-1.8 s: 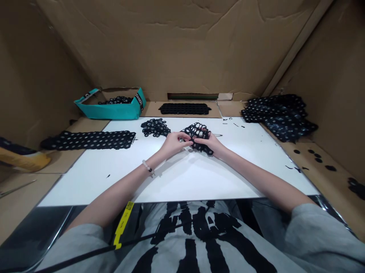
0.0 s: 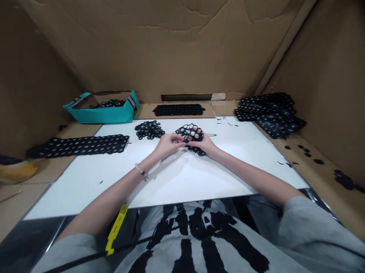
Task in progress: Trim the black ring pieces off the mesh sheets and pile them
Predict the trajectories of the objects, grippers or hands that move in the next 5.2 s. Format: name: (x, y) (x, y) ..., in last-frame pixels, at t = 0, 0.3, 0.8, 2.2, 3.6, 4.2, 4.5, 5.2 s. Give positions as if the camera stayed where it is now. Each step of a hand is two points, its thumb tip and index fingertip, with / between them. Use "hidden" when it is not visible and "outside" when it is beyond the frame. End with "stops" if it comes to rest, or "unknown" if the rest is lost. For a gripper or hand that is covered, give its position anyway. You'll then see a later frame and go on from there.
left hand: (186, 144)/(184, 143) (186, 144)/(184, 142) (181, 141)/(182, 141) (186, 144)/(184, 143) (186, 147)/(184, 145) (153, 126)/(152, 127) (180, 143)/(178, 138) (183, 144)/(183, 142)

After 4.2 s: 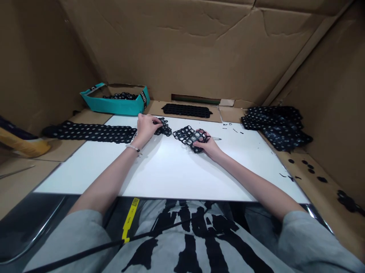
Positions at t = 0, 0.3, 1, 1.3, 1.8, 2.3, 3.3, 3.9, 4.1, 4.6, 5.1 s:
black open-hole mesh sheet: (191, 137) (194, 139) (194, 136) (192, 136) (195, 136) (193, 137) (193, 135) (194, 136) (191, 137) (197, 131) (178, 83)
left hand: (162, 123)/(161, 124) (187, 142)/(185, 138) (189, 143)/(189, 142) (172, 127)/(174, 127) (192, 145)/(191, 143) (164, 123)/(164, 122) (191, 142)/(192, 144) (183, 133)/(185, 135) (159, 115)/(161, 116) (163, 129)/(163, 118) (171, 129)/(170, 119)
right hand: (193, 144)/(197, 132) (194, 145)/(197, 132) (193, 145)/(197, 130) (193, 143)/(198, 134) (191, 143)/(195, 141) (192, 143)/(197, 139) (191, 144)/(198, 140) (191, 146)/(196, 139) (192, 146)/(196, 139) (211, 122)/(214, 129) (177, 59)/(179, 62)

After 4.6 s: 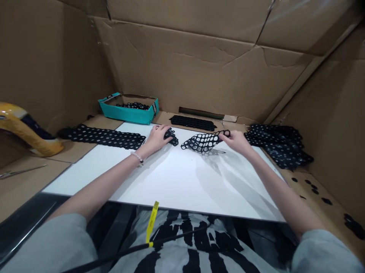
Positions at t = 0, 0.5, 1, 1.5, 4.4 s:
black open-hole mesh sheet: (204, 142) (189, 97) (197, 118) (197, 118) hidden
left hand: (172, 138)/(172, 127) (179, 138)/(178, 129) (159, 200)/(185, 184) (165, 233)/(190, 229) (137, 219)/(156, 202)
right hand: (219, 134)/(221, 141) (191, 78)/(193, 80) (205, 112)/(205, 113) (205, 112)/(206, 113) unknown

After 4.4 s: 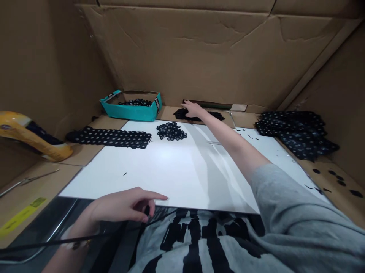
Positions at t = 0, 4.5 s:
left hand: (150, 220)/(168, 202) (125, 162)/(132, 160)

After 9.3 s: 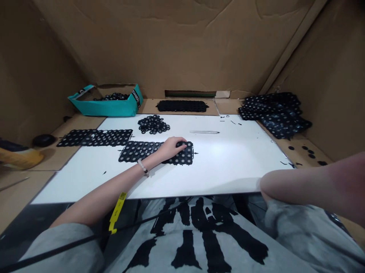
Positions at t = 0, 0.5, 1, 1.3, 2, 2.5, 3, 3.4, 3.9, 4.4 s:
white pen-style craft knife: (205, 132) (205, 132) (205, 132) (205, 132) (209, 137) (213, 135) (213, 135) (208, 139) (211, 136) (211, 136)

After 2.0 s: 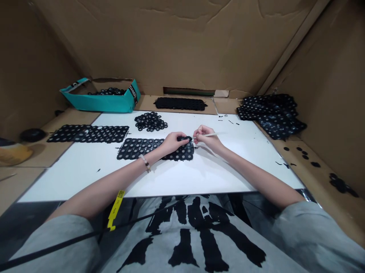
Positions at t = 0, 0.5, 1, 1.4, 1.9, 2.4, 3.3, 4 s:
right hand: (194, 136)/(200, 135) (193, 137)/(195, 137) (193, 135)/(195, 137) (192, 137)/(192, 139) (192, 137)/(193, 139) (191, 138)/(195, 140) (194, 134)/(197, 137) (191, 137)/(191, 140)

